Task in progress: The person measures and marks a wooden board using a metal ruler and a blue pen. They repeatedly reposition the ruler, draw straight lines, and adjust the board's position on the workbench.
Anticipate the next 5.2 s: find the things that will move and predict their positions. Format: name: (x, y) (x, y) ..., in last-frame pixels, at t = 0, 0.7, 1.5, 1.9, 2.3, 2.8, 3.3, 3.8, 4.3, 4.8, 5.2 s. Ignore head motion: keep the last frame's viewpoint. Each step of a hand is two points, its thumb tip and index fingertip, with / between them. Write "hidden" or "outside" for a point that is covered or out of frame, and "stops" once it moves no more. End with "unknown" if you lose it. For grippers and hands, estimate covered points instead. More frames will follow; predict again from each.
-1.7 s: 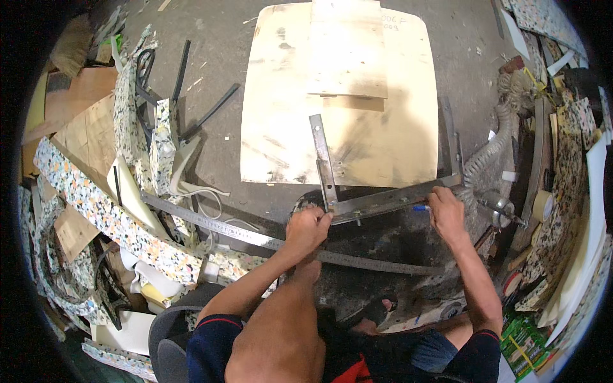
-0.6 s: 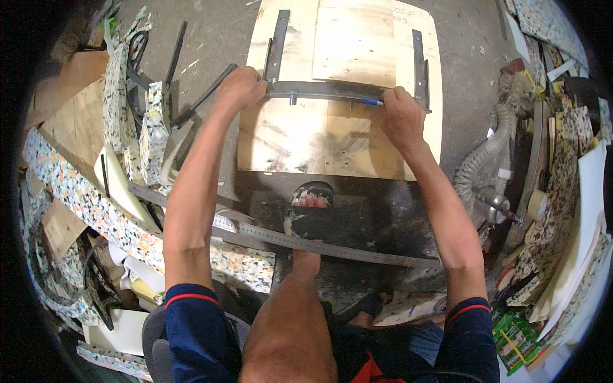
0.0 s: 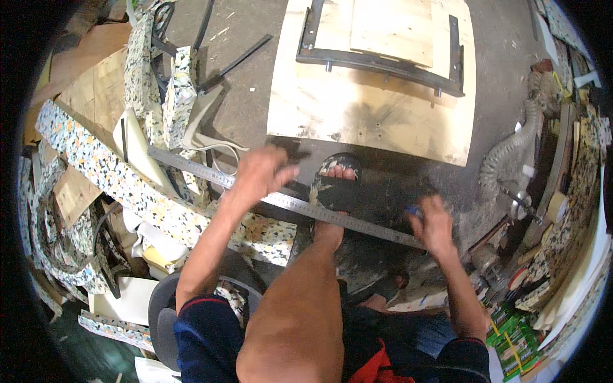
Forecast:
long steel ruler: (285, 202) (250, 117) (276, 68) (282, 63) (296, 71) (315, 129) (291, 127) (305, 128) (302, 126) (295, 130) (285, 181)
blue pen: (413, 212) (429, 206) (416, 178) (420, 168) (421, 181) (366, 158) (379, 152) (463, 167) (468, 166) (469, 167) (457, 194)
short speckled foam scrap: (179, 93) (179, 93) (182, 93) (174, 145) (158, 157) (152, 165) stops
long speckled foam strip: (140, 62) (140, 62) (140, 62) (139, 97) (150, 75) stops
black rubber strip: (236, 62) (236, 62) (236, 62) (229, 139) (203, 149) stops
left hand: (297, 171)/(280, 164) (205, 125)/(154, 119) (190, 126)/(173, 101) (174, 187)/(170, 170) (180, 194)/(166, 177) (248, 111)/(239, 97) (243, 118)/(209, 123) (254, 121)/(227, 125) (254, 117)/(228, 122) (251, 124)/(228, 128) (262, 159)/(250, 145)
right hand: (411, 218)/(421, 200) (423, 205)/(431, 191) (408, 177)/(416, 165) (408, 162)/(417, 153) (414, 177)/(425, 163) (381, 159)/(384, 146) (392, 155)/(400, 132) (455, 161)/(462, 162) (456, 160)/(458, 160) (456, 159)/(457, 159) (446, 194)/(448, 195)

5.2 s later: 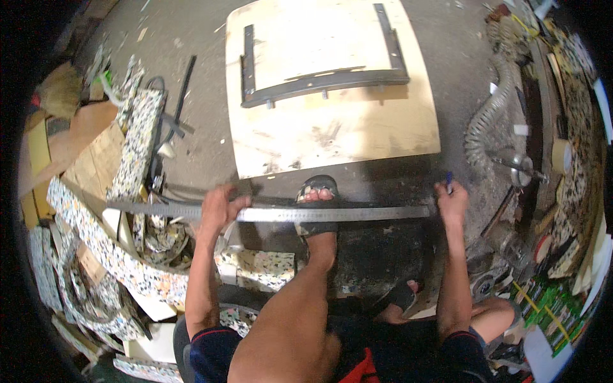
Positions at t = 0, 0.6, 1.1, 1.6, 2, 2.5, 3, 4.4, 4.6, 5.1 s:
U-shaped dark metal bracket: (324, 81) (329, 93) (337, 152) (339, 151) (336, 152) (338, 155) (335, 155) stops
long steel ruler: (278, 214) (272, 199) (272, 199) (272, 199) (272, 199) (272, 199) (272, 199) (283, 202) (298, 198) (270, 193)
blue pen: (449, 182) (411, 83) (424, 154) (422, 164) (423, 164) (410, 167) (408, 166) (429, 199) (442, 202) (453, 199)
left hand: (246, 200)/(234, 190) (255, 117)/(252, 111) (267, 173)/(263, 166) (269, 175)/(263, 165) (267, 175)/(258, 170) (261, 178)/(253, 175) (259, 179)/(251, 174) (250, 180)/(234, 171) (239, 199)/(229, 198) (246, 196)/(248, 201)
right hand: (437, 186)/(440, 186) (412, 88)/(415, 82) (434, 158)/(425, 143) (433, 156)/(424, 140) (431, 157)/(425, 145) (423, 156)/(420, 152) (422, 156)/(419, 152) (431, 198)/(440, 187) (434, 204)/(442, 202) (436, 205)/(441, 202)

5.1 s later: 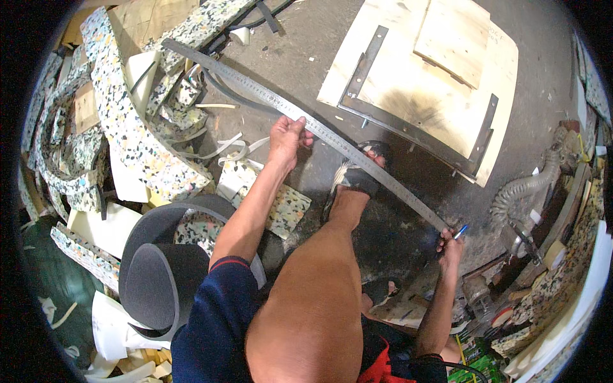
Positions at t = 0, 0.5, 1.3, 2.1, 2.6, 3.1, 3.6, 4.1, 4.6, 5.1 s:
long steel ruler: (319, 129) (327, 140) (327, 140) (327, 140) (321, 130) (334, 140) (324, 147) (333, 122) (359, 137) (361, 137)
blue pen: (460, 233) (456, 189) (460, 182) (468, 189) (465, 226) (460, 237) (472, 229) (478, 197) stops
left hand: (304, 117)/(301, 123) (328, 108)/(341, 94) (327, 108)/(335, 102) (334, 109)/(343, 103) (306, 118)/(294, 102) (331, 127)/(311, 103) (310, 140)/(268, 126) (287, 108)/(264, 102) (317, 135)/(314, 101) (352, 117)/(370, 97)
right hand: (445, 229)/(449, 229) (462, 188)/(471, 172) (470, 183)/(471, 173) (474, 190)/(477, 174) (459, 224)/(470, 224) (448, 229)/(449, 231) (462, 216)/(463, 215) (471, 185)/(471, 184) stops

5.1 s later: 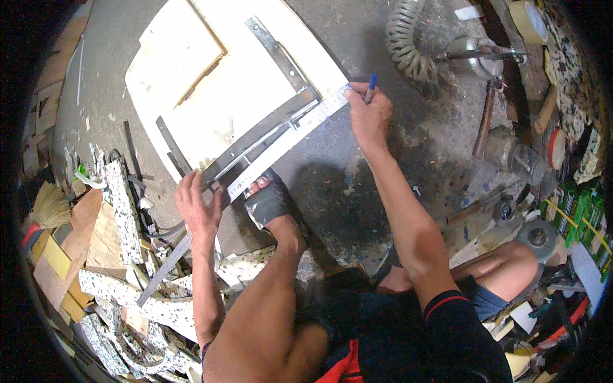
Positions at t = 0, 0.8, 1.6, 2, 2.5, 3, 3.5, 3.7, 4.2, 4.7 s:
long steel ruler: (239, 186) (245, 181) (245, 184) (245, 181) (246, 180) (245, 182) (247, 182) (248, 184) (226, 203) (219, 189)
blue pen: (371, 89) (372, 90) (372, 92) (372, 90) (372, 91) (372, 88) (376, 89) (380, 89) (398, 79) (410, 68)
left hand: (214, 190)/(198, 173) (231, 171)/(225, 167) (232, 173)/(226, 168) (231, 168)/(225, 163) (230, 168)/(227, 162) (231, 171)/(227, 166) (232, 172)/(229, 162) (232, 176)/(225, 164) (200, 224)/(206, 223) (199, 203)/(203, 203)
right hand: (348, 92)/(351, 89) (347, 91)/(350, 89) (346, 96)/(348, 93) (346, 94)/(348, 89) (346, 93)/(349, 88) (347, 93)/(350, 87) (349, 93)/(353, 88) (354, 90)/(357, 85) (367, 83)/(371, 76) (379, 73)/(381, 67)

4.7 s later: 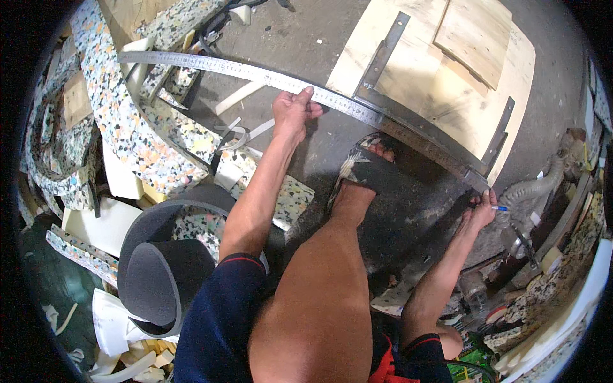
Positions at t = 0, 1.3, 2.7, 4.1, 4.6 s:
long steel ruler: (321, 96) (211, 78) (220, 49) (206, 45) (211, 47)
blue pen: (498, 208) (373, 149) (365, 126) (363, 126) (385, 145)
left hand: (309, 87)/(307, 90) (165, 52)/(143, 49) (309, 70)/(292, 74) (316, 97)/(325, 83) (325, 101)/(331, 83)
right hand: (486, 189)/(489, 187) (348, 146)/(351, 149) (347, 110)/(349, 105) (344, 110)/(342, 104) (369, 143)/(388, 119)

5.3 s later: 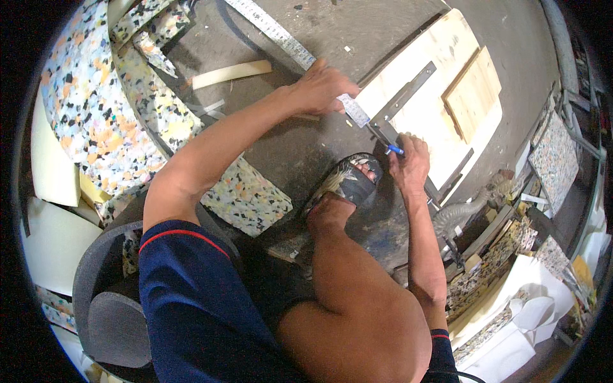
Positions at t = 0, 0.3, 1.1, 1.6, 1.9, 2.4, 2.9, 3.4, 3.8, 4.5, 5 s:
long steel ruler: (247, 10) (252, 13) (241, 7) (240, 5) (242, 6) (244, 10) (248, 12) (252, 14) (252, 13) (254, 13) (259, 20)

